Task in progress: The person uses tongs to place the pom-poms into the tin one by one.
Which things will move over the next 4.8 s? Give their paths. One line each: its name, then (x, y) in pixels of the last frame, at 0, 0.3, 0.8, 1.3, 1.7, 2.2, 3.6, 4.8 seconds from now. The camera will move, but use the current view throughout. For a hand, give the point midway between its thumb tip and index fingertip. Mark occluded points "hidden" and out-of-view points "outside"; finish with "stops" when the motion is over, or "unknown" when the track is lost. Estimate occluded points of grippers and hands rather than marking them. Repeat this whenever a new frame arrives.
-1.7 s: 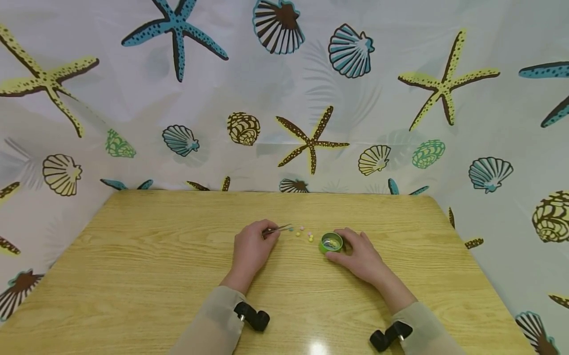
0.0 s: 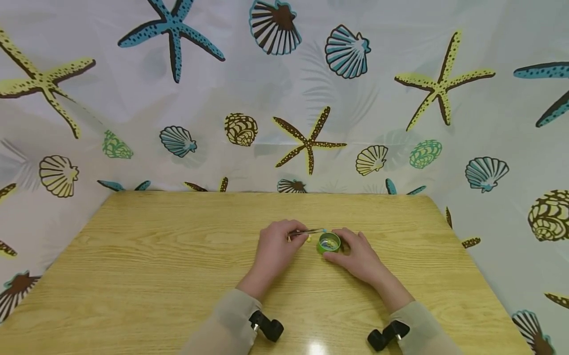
metal tweezers: (306, 232) (311, 237) (310, 238) (293, 228) (283, 226) (284, 230) (287, 225) (311, 238)
pale pink pom-pom: (299, 228) (299, 228) (299, 228) (299, 228) (299, 228) (299, 228) (305, 222) (328, 240)
left hand: (292, 228) (294, 233) (292, 233) (281, 223) (272, 221) (271, 225) (275, 221) (295, 234)

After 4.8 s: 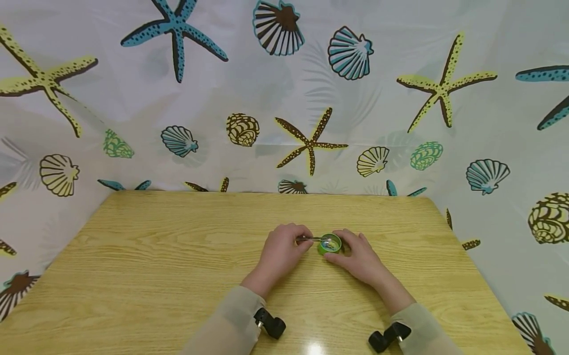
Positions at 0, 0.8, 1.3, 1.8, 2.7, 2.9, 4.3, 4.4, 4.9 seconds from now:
metal tweezers: (312, 239) (295, 227) (278, 230) (279, 234) (279, 230) (281, 227) (310, 237) stops
yellow pom-pom: (297, 235) (297, 235) (297, 235) (297, 235) (296, 230) (299, 225) (327, 239) (327, 240) hidden
left hand: (295, 235) (280, 224) (268, 225) (267, 230) (267, 227) (269, 224) (294, 233) stops

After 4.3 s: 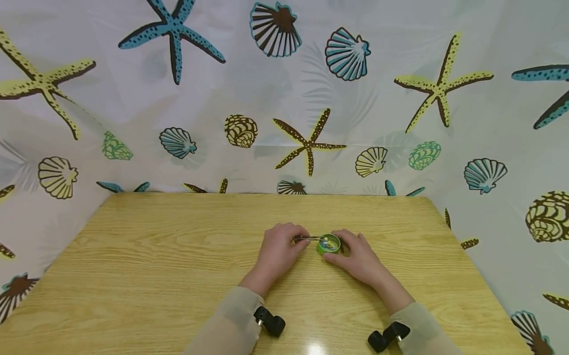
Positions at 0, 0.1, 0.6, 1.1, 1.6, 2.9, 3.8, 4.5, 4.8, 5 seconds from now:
metal tweezers: (309, 238) (309, 238) (307, 235) (293, 228) (291, 234) (291, 235) (308, 234) (310, 238) (307, 235) (301, 230)
pale pink pom-pom: (308, 235) (308, 235) (308, 235) (308, 235) (308, 235) (308, 235) (328, 233) (327, 240) hidden hidden
left hand: (293, 234) (293, 234) (290, 231) (279, 225) (277, 229) (277, 230) (294, 230) (293, 235) (291, 231) (287, 226)

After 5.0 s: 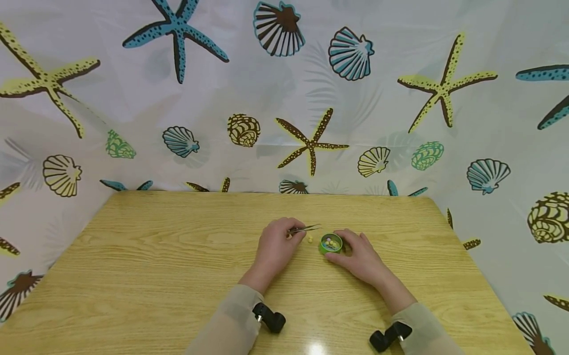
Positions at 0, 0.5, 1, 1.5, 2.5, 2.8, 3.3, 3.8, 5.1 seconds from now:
metal tweezers: (303, 229) (294, 232) (294, 236) (291, 236) (290, 231) (291, 229) (306, 231) (316, 240) (290, 229)
yellow pom-pom: (311, 237) (311, 237) (311, 237) (309, 236) (308, 229) (308, 227) (324, 229) (332, 242) hidden
left hand: (289, 225) (281, 228) (279, 231) (278, 232) (277, 228) (278, 226) (291, 227) (300, 236) (277, 226)

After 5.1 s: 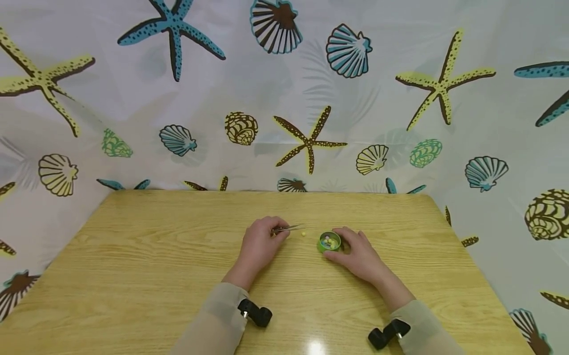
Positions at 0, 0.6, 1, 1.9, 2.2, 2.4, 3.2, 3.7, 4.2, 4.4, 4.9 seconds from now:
metal tweezers: (288, 228) (286, 232) (287, 233) (286, 235) (286, 235) (286, 235) (286, 235) (287, 234) (290, 229) (294, 228) (302, 230)
yellow pom-pom: (303, 234) (303, 234) (303, 234) (303, 234) (303, 234) (303, 234) (303, 234) (303, 234) (307, 227) (312, 226) (321, 229)
left hand: (275, 225) (273, 228) (273, 229) (273, 230) (273, 231) (273, 231) (273, 231) (273, 230) (277, 226) (280, 225) (287, 226)

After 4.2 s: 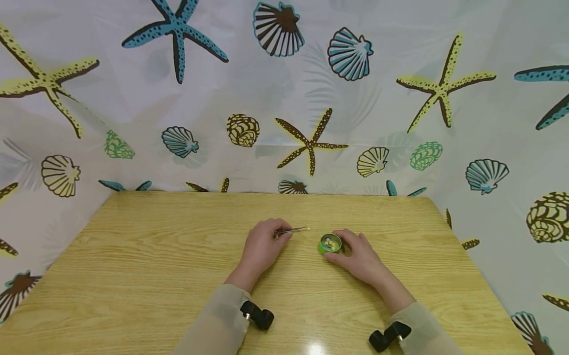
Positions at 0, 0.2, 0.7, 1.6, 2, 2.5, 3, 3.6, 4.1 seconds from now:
metal tweezers: (291, 231) (295, 230) (303, 232) (313, 242) (313, 242) (311, 240) (298, 231) (285, 232) (286, 235)
yellow pom-pom: (309, 229) (313, 228) (322, 231) (330, 243) (330, 243) hidden hidden hidden hidden
left hand: (278, 227) (281, 227) (288, 228) (296, 237) (296, 238) (294, 236) (283, 227) (273, 228) (273, 231)

